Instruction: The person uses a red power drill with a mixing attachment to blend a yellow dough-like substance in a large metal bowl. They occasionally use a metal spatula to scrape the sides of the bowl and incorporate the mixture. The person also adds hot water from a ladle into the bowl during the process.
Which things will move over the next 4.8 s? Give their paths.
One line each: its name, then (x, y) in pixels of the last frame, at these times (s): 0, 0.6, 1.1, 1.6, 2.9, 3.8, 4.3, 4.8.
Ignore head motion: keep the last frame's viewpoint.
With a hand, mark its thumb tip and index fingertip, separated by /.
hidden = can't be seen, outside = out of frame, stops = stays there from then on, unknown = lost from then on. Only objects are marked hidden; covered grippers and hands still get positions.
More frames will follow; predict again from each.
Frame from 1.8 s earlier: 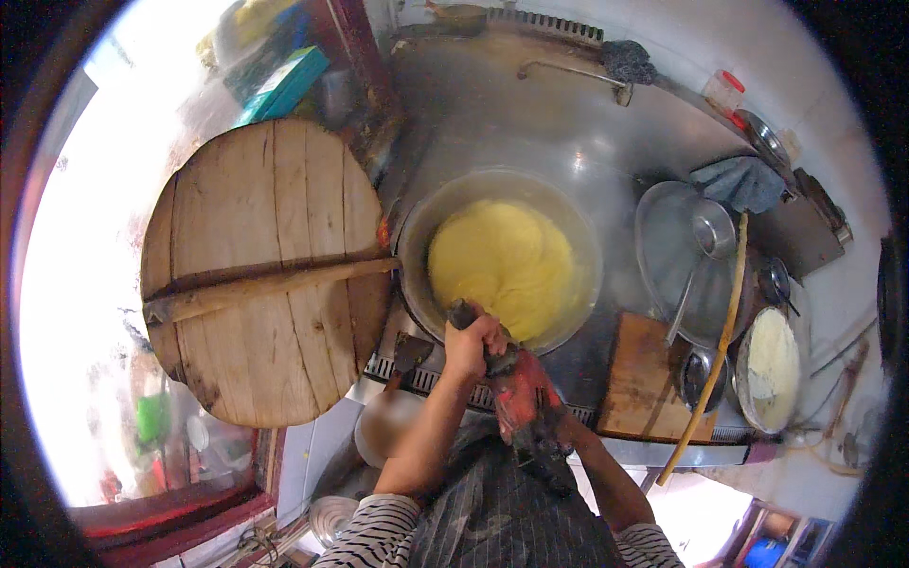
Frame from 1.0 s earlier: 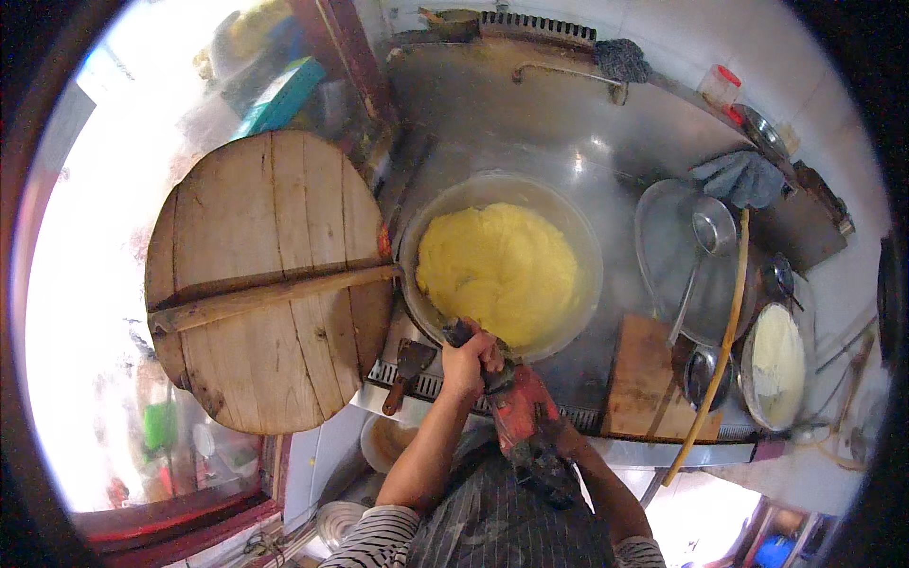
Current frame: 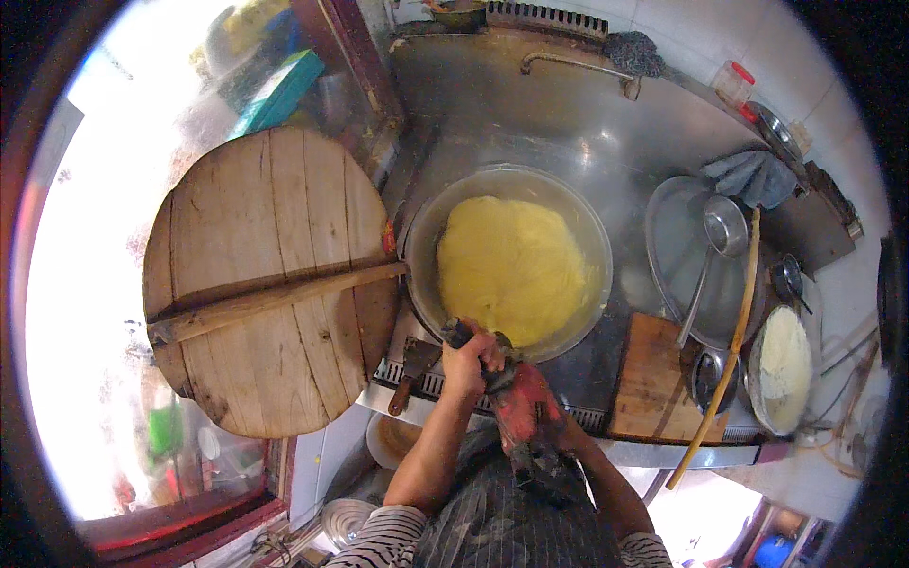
red power drill mixer: (524, 405) (530, 409) (532, 410) (522, 404) (516, 386) (568, 418) (539, 383) (532, 343)
left hand: (490, 337)/(477, 339) (498, 339)/(484, 341) (498, 345)/(485, 345) (486, 335)/(472, 335) (460, 319)/(452, 322) (550, 348)/(541, 351) (514, 310)/(503, 311) (499, 275)/(489, 276)
right hand: (536, 422)/(532, 413) (538, 426)/(536, 417) (544, 431)/(541, 424) (541, 416)/(529, 404) (544, 431)/(537, 408) (544, 434)/(540, 419) (523, 391)/(518, 378) (543, 383)/(543, 370)

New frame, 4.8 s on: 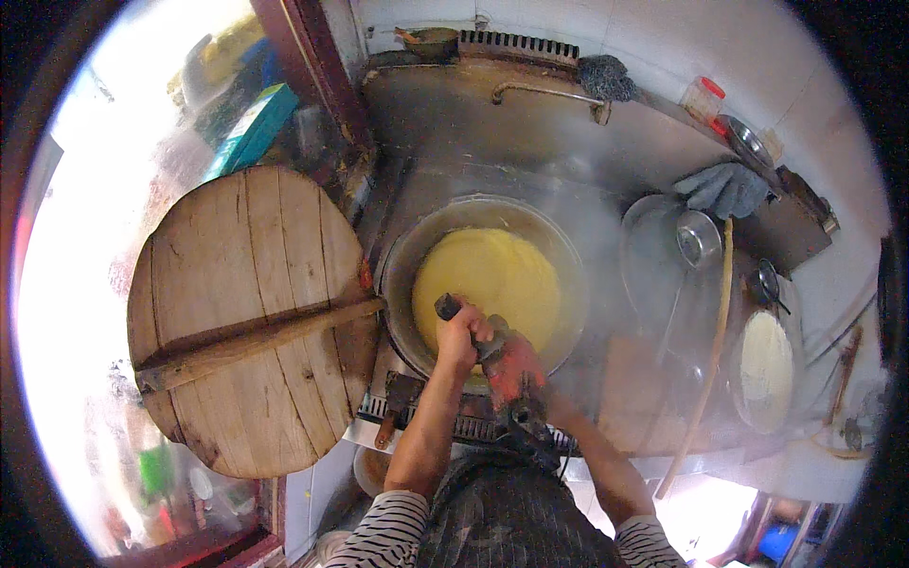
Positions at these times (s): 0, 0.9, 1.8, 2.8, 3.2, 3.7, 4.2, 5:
red power drill mixer: (513, 371) (492, 424) (504, 381) (494, 426) (532, 437) (517, 429) (538, 432) (514, 428)
left hand: (477, 308)/(467, 310) (423, 375)/(414, 384) (461, 323)/(449, 325) (422, 374)/(414, 382) (490, 385)/(477, 386) (465, 371)/(455, 376) (491, 372)/(476, 372) (458, 384)/(447, 388)
right hand: (526, 408)/(525, 395) (521, 459)/(508, 425) (508, 411)/(510, 389) (528, 466)/(513, 431) (539, 461)/(536, 441) (522, 451)/(517, 422) (545, 460)/(539, 432) (530, 450)/(522, 428)

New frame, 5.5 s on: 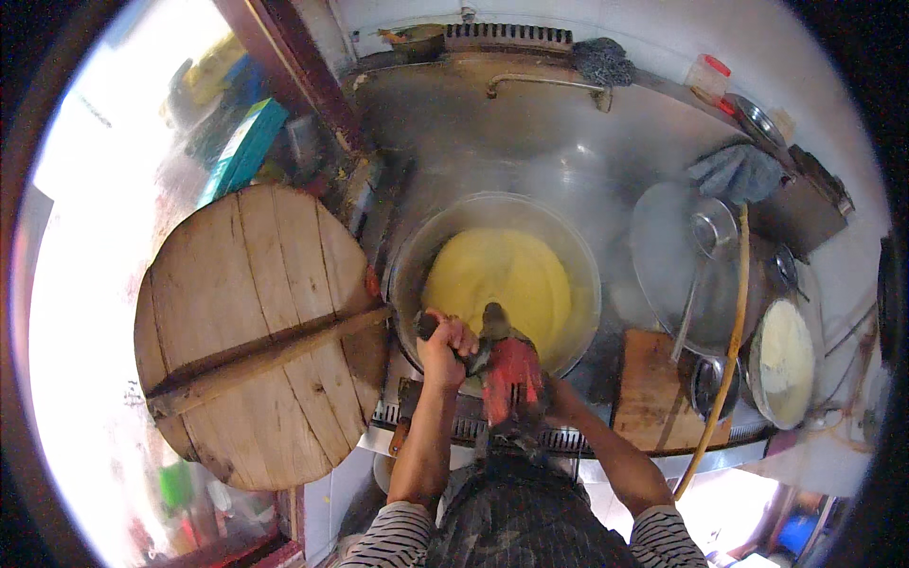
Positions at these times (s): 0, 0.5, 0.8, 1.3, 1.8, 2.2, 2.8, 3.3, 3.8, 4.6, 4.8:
red power drill mixer: (513, 376) (505, 421) (481, 421) (543, 447) (510, 385) (516, 387) (483, 424) (530, 431) (508, 364) (463, 417) (497, 406)
left hand: (452, 321)/(445, 319) (432, 364)/(423, 374) (394, 375)/(387, 388) (503, 395)/(488, 395) (455, 328)/(443, 322) (461, 320)/(451, 319) (407, 360)/(397, 369) (483, 372)/(469, 373) (454, 303)/(447, 300) (388, 346)/(379, 360) (426, 343)/(420, 349)
right hand: (525, 411)/(526, 383) (547, 468)/(547, 445) (543, 460)/(528, 437) (545, 452)/(536, 432) (528, 414)/(523, 392) (532, 426)/(543, 397) (521, 470)/(507, 434) (536, 450)/(529, 428) (518, 406)/(516, 379) (516, 471)/(501, 454) (532, 455)/(517, 429)

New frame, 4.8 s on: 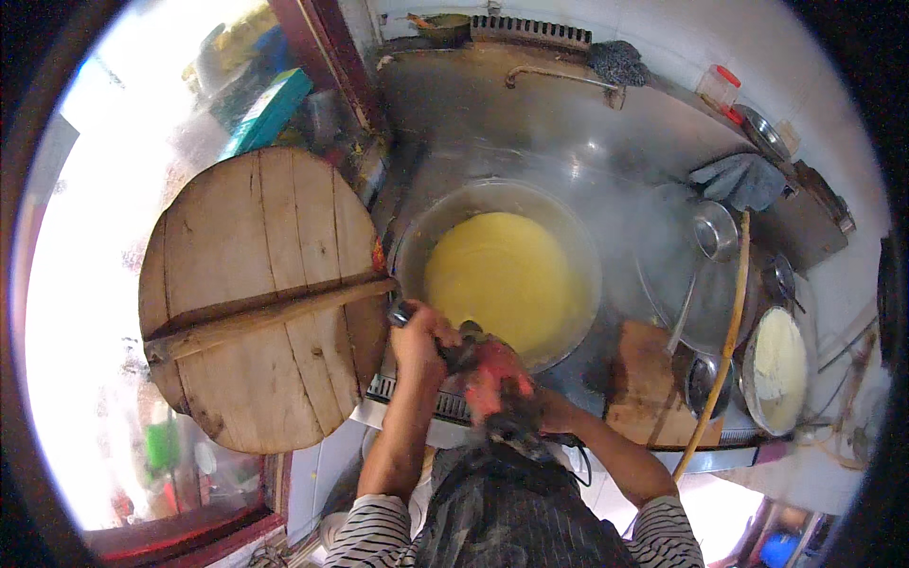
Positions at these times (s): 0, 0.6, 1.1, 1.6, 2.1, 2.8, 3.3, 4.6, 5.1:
red power drill mixer: (497, 382) (531, 394) (527, 341) (481, 397) (523, 390) (521, 364) (523, 381) (520, 377) (512, 335)
left hand: (433, 311)/(427, 316) (494, 314)/(483, 316) (486, 274)/(478, 273) (417, 318)/(405, 332) (470, 322)/(461, 321) (493, 285)/(482, 283) (473, 310)/(462, 312) (474, 302)/(460, 300) (475, 251)/(467, 260)
right hand: (527, 437)/(514, 411) (524, 405)/(520, 378) (534, 384)/(538, 359) (521, 453)/(516, 439) (536, 426)/(527, 395) (514, 388)/(512, 366) (537, 433)/(539, 403) (525, 414)/(518, 386) (522, 385)/(526, 357)

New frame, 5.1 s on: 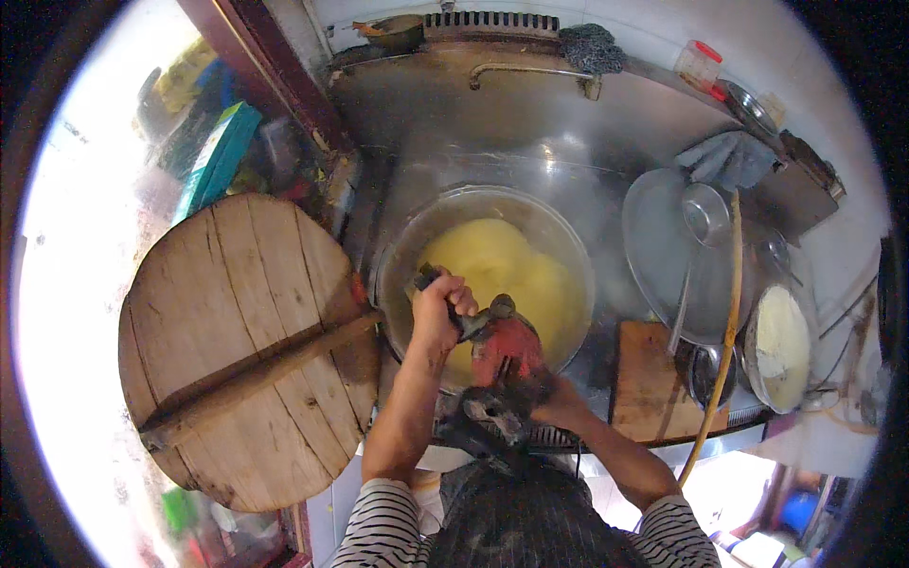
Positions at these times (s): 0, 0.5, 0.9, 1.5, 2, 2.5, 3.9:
red power drill mixer: (506, 361) (519, 343) (584, 319) (591, 328) (611, 343) (609, 362) (603, 338)
metal spatula with wooden handle: (404, 416) (404, 416) (409, 406) (393, 326) (405, 234) hidden (429, 392)
left hand: (455, 279)/(448, 290) (450, 231)/(433, 228) (414, 437)/(401, 408) (422, 339)/(406, 331) (402, 261)/(398, 253) (524, 259)/(530, 252) (413, 419)/(420, 410)
right hand: (522, 406)/(522, 376) (528, 441)/(524, 425) (569, 404)/(557, 388) (581, 418)/(565, 398) (584, 426)/(573, 409) (578, 435)/(565, 419) (588, 422)/(577, 402)

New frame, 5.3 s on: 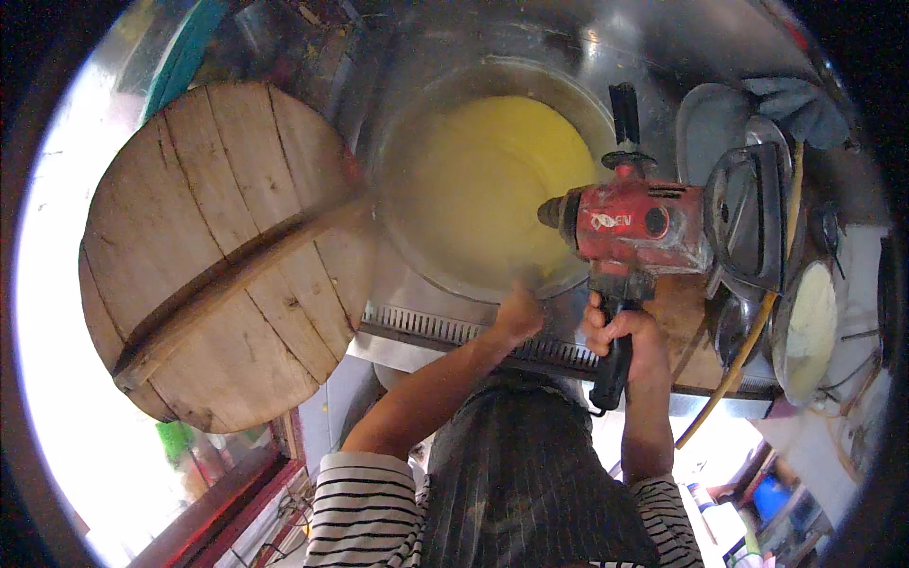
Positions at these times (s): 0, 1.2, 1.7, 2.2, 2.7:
red power drill mixer: (635, 226) (645, 241) stops
metal spatula with wooden handle: (527, 280) (415, 211) (404, 299) (378, 290) (444, 261)
left hand: (540, 297)/(532, 278) (407, 263)/(405, 248) (401, 313)/(405, 299) (380, 304)/(384, 316) (414, 276)/(414, 289)

